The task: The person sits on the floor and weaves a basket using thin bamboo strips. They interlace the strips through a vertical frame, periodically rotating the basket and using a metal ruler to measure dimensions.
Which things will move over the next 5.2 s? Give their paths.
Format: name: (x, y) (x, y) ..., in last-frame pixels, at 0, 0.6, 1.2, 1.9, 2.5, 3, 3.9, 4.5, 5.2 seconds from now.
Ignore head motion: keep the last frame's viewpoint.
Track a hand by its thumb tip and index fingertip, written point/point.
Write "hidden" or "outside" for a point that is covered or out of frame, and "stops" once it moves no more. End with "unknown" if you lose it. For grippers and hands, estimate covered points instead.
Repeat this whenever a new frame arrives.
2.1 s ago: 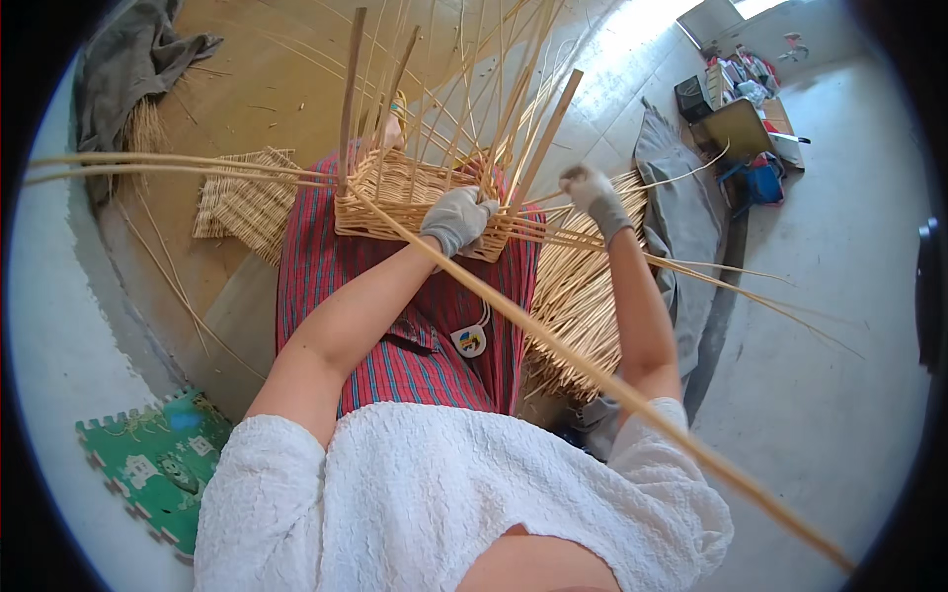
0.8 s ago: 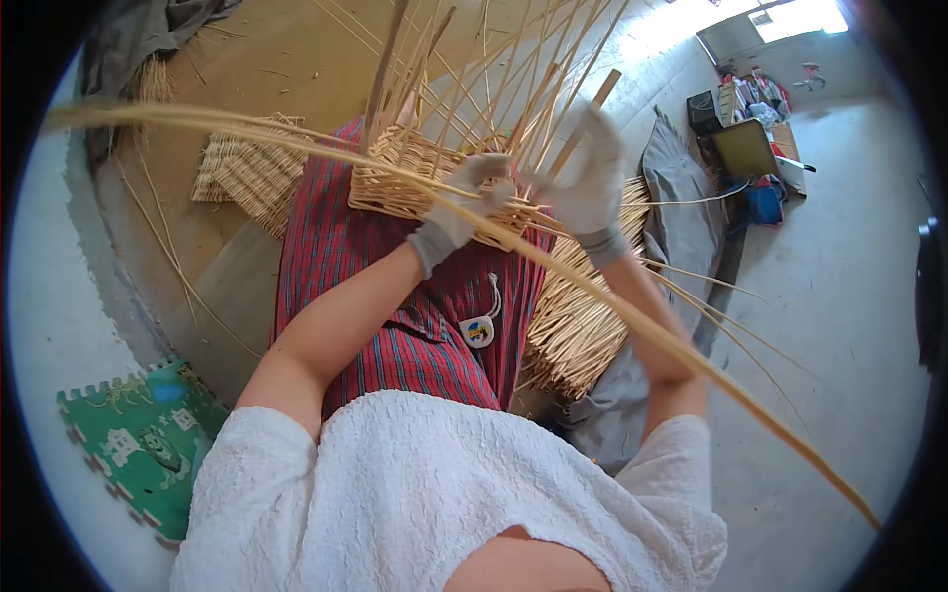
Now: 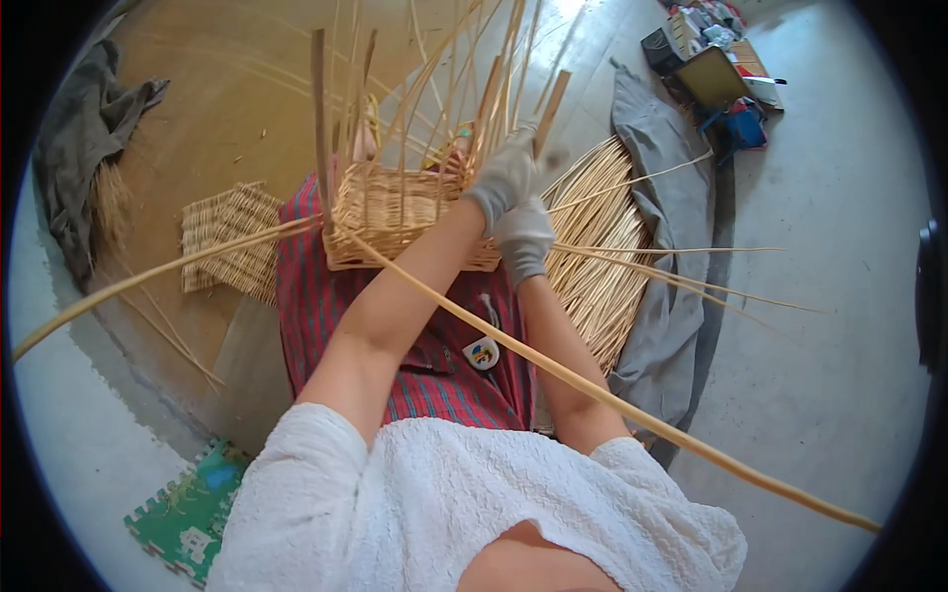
woven basket with upright stakes: (410, 216) (418, 221) (418, 217) (401, 222) (405, 218) (407, 224) (437, 217) (415, 209) (412, 230)
left hand: (559, 153)/(545, 143) (339, 270)/(325, 224) (336, 275)/(326, 239) (375, 224)/(376, 231) (380, 213)/(366, 224) (421, 194)/(399, 183) (364, 242)/(349, 221) (376, 252)/(344, 186) (307, 183)/(340, 176)
right hand: (499, 199)/(512, 198) (347, 131)/(383, 125) (354, 122)/(355, 95) (464, 209)/(472, 207) (462, 189)/(457, 179) (526, 203)/(524, 202) (293, 249)/(289, 215) (270, 191)/(305, 191) (313, 340)/(352, 342)

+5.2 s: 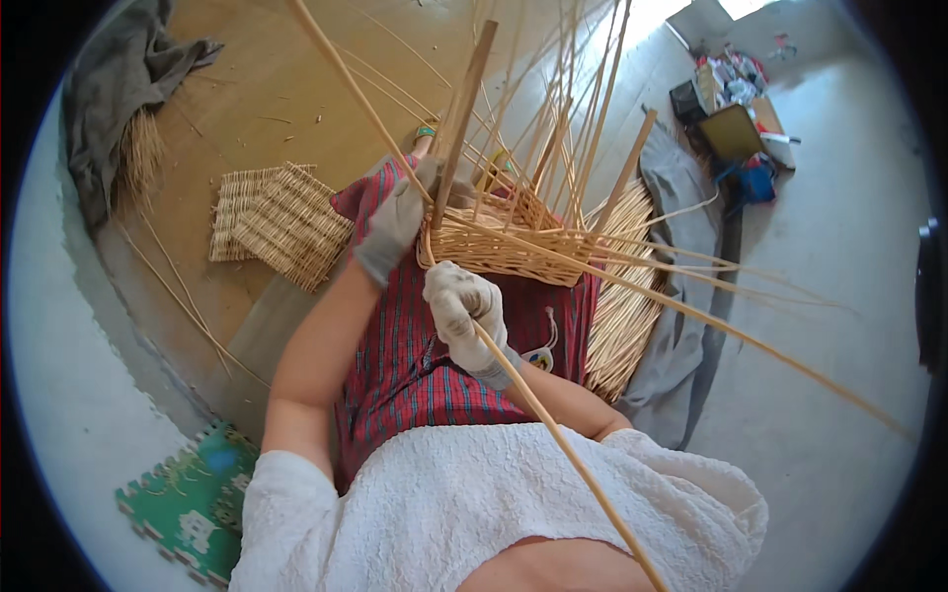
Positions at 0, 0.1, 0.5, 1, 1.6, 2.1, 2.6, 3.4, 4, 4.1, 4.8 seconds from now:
woven basket with upright stakes: (507, 238) (507, 238) (485, 222) (486, 221) (483, 220) (482, 217) (493, 227) (475, 224) (490, 222) (493, 227) (482, 224)
left hand: (420, 171)/(444, 174) (395, 158)/(448, 182) (423, 194)/(441, 185) (437, 244)/(428, 213) (436, 230)/(419, 216) (426, 246)/(405, 222) (501, 220)/(491, 234) (547, 227)/(542, 233) (497, 258)/(491, 241) (438, 249)/(423, 230) (434, 242)/(420, 224)
right hand: (437, 313)/(460, 324) (462, 320)/(483, 326) (543, 233)/(535, 244) (524, 247)/(534, 245) (461, 124)/(494, 86) (557, 241)/(544, 231) (530, 156)/(541, 121) (618, 232)/(621, 224) (546, 251)/(560, 220) (506, 287)/(518, 258) (541, 234)/(546, 233)

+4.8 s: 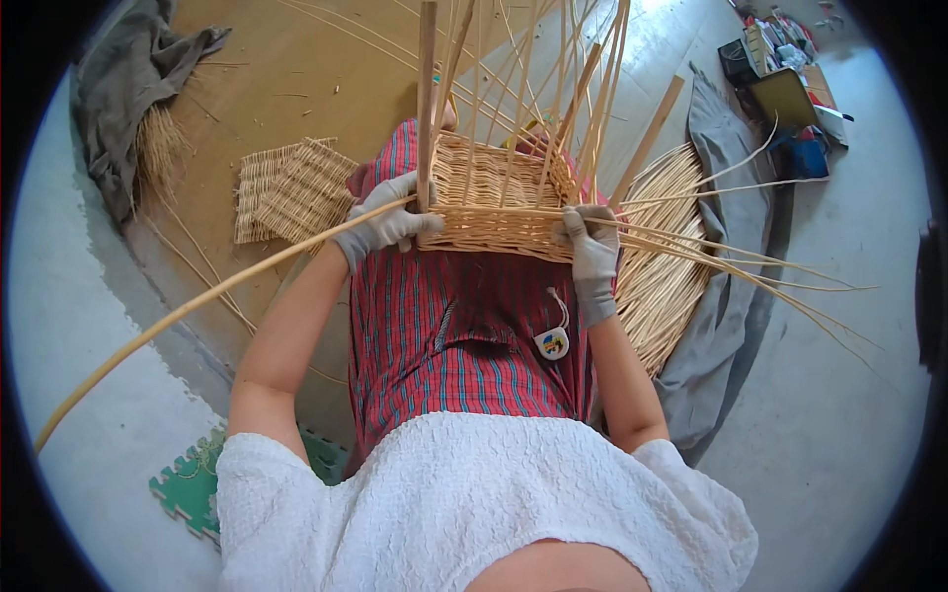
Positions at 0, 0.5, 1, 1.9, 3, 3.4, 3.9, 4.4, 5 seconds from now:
left hand: (445, 224)/(430, 203) (474, 195)/(471, 198) (483, 195)/(469, 197) (544, 191)/(536, 197) (400, 155)/(423, 186) (435, 206)/(427, 196) (439, 196)/(427, 195) (438, 188)/(433, 183) (451, 191)/(430, 188)
right hand: (569, 209)/(576, 207) (561, 192)/(567, 182) (586, 198)/(583, 178) (592, 109)/(614, 70) (537, 197)/(529, 194) (482, 162)/(480, 139) (474, 135)/(526, 86) (447, 96)/(466, 78) (576, 183)/(542, 198)

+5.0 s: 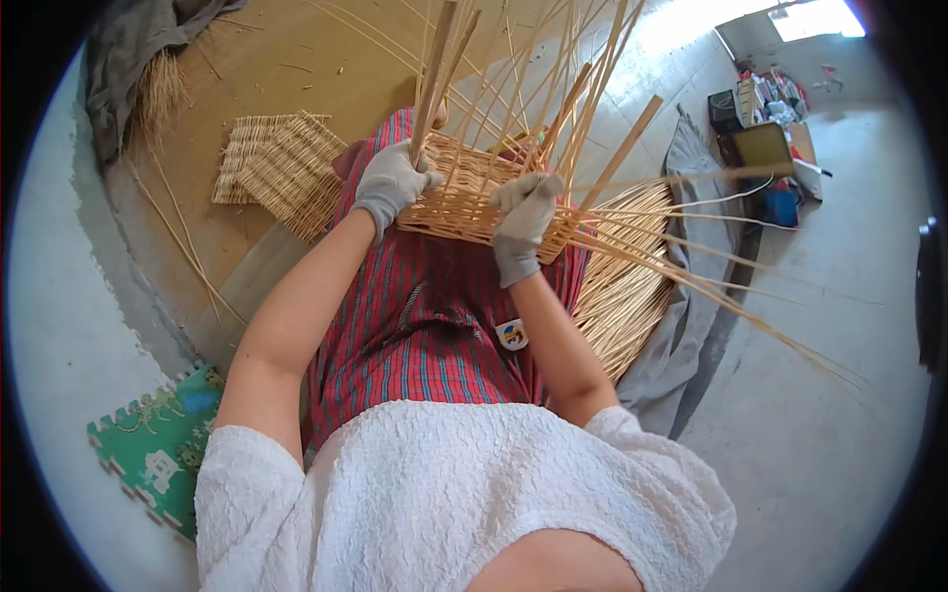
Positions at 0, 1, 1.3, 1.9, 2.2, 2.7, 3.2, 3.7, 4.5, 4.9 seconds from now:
woven basket with upright stakes: (483, 195) (493, 199) (488, 196) (489, 200) (491, 196) (515, 188) (537, 145) (547, 143) (503, 203) (497, 198)
left hand: (443, 175)/(424, 169) (492, 182)/(484, 194) (494, 179)/(477, 195) (551, 197)/(540, 197) (552, 197)/(546, 179) (448, 82)/(445, 109) (510, 69)/(507, 95) (518, 45)/(521, 66) (511, 245)/(540, 179) (514, 235)/(538, 171)
right hand: (564, 183)/(528, 194) (571, 177)/(579, 152) (590, 160)/(608, 140) (623, 176)/(640, 157) (543, 229)/(565, 196) (564, 214)/(595, 191) (569, 170)/(591, 162) (582, 163)/(603, 160) (522, 262)/(566, 184) (526, 231)/(560, 178)

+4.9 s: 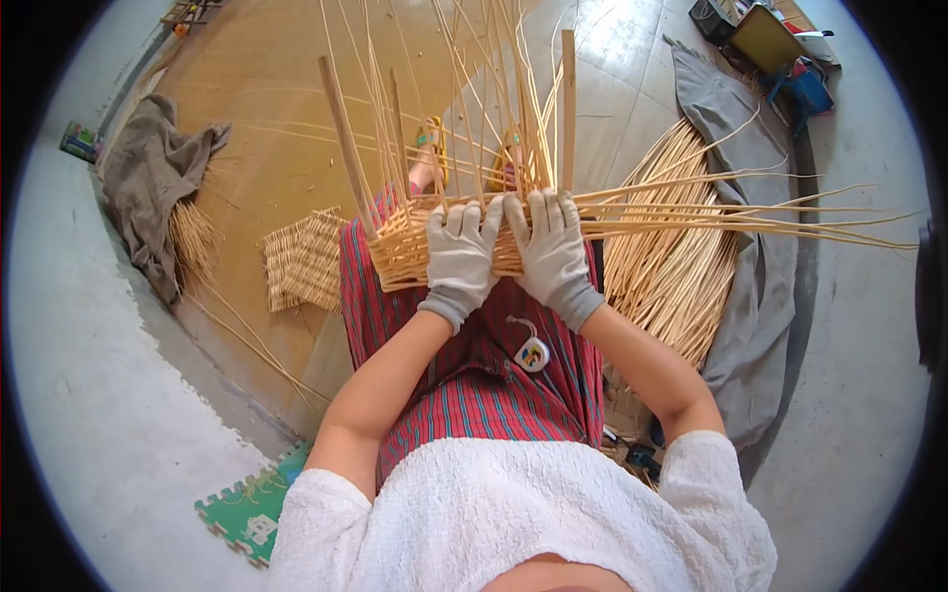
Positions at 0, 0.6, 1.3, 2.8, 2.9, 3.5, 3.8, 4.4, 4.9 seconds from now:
small white tape measure: (532, 355) (518, 297) (595, 46) hidden hidden hidden hidden hidden hidden
left hand: (508, 264)/(496, 196) (503, 303)/(508, 281) (309, 92)/(322, 83) (343, 157)/(342, 177) (341, 154)/(340, 171) (565, 263)/(548, 191) (557, 260)/(544, 203) (467, 151)/(467, 147) (486, 335)/(494, 332)
right hand: (513, 257)/(515, 193) (496, 317)/(500, 258) (574, 47)/(563, 37) (531, 126)/(544, 130) (530, 123)/(543, 126) (636, 213)/(637, 205) (594, 241)/(591, 239) (535, 218)/(564, 213) (557, 207)/(575, 213)

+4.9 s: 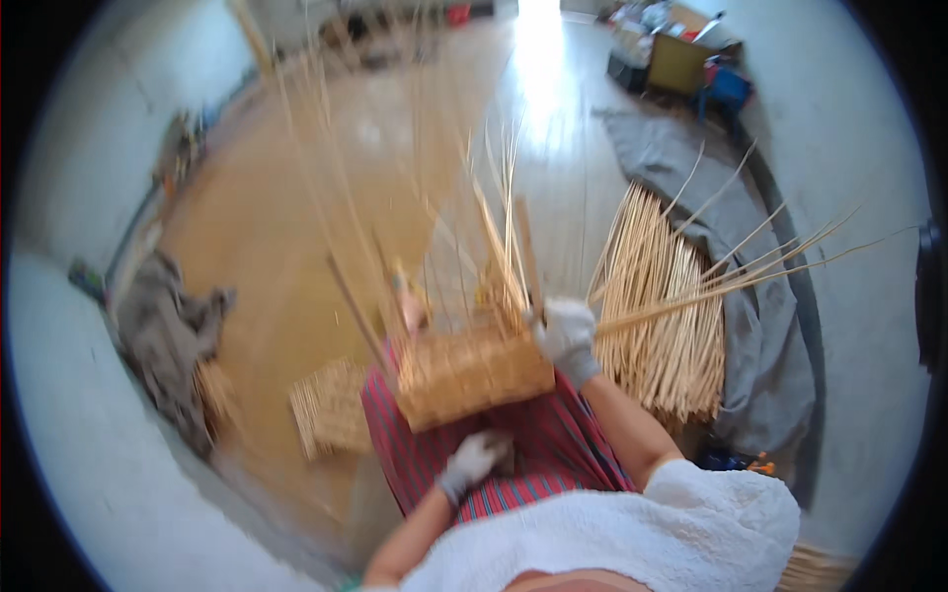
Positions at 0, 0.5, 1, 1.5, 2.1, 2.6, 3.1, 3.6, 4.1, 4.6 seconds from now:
woven basket with upright stakes: (471, 370) (429, 375) (388, 288) (452, 372) (459, 361) stops
left hand: (503, 440)/(510, 435) (370, 365)/(355, 341) (360, 391)/(354, 346) (465, 419)/(465, 386) (421, 415)/(401, 385) (429, 404)/(408, 378) (452, 392)/(442, 360) (446, 389)/(444, 364) (386, 286)/(364, 274) (363, 308)/(352, 294)
right hand: (528, 315)/(545, 315) (542, 142)/(561, 172) (455, 289)/(424, 291) (525, 414)/(535, 375) (507, 389)/(522, 336) (507, 376)/(526, 330) (482, 385)/(485, 338) (477, 382)/(485, 352) (477, 394)/(473, 373) (486, 400)/(481, 375)

